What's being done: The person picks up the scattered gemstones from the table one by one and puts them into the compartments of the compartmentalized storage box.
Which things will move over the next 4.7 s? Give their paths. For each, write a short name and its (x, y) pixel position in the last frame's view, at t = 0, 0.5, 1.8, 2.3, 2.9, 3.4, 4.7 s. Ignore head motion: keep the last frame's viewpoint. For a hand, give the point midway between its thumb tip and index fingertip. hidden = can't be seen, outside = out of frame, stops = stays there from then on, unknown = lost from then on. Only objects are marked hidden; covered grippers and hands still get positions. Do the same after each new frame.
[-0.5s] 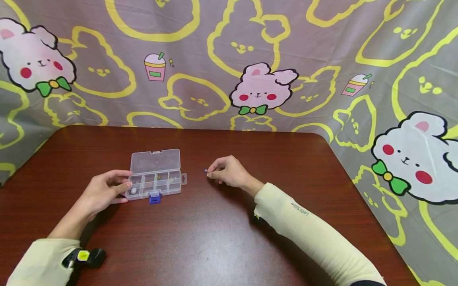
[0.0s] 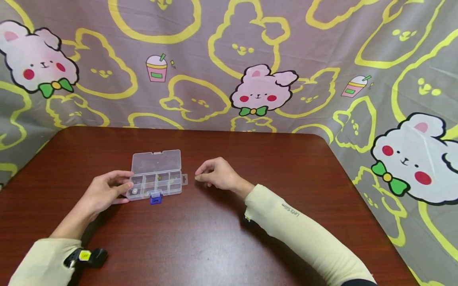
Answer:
pale yellow gemstone: (196, 178) (182, 176) (161, 182) (161, 186) (161, 190) stops
right hand: (195, 179) (180, 177) (160, 183) (162, 183) (181, 179) (197, 178) (205, 173)

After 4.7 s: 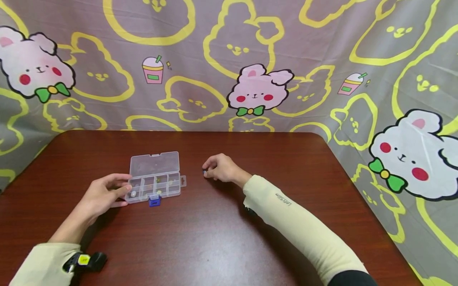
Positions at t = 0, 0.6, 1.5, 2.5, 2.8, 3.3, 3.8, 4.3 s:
small blue gemstone: (205, 172) (205, 173) (205, 174) (200, 177) (195, 179) (183, 179) (175, 180) (172, 180)
right hand: (203, 173) (203, 174) (204, 176) (200, 177) (194, 179) (183, 180) (175, 182) (171, 182)

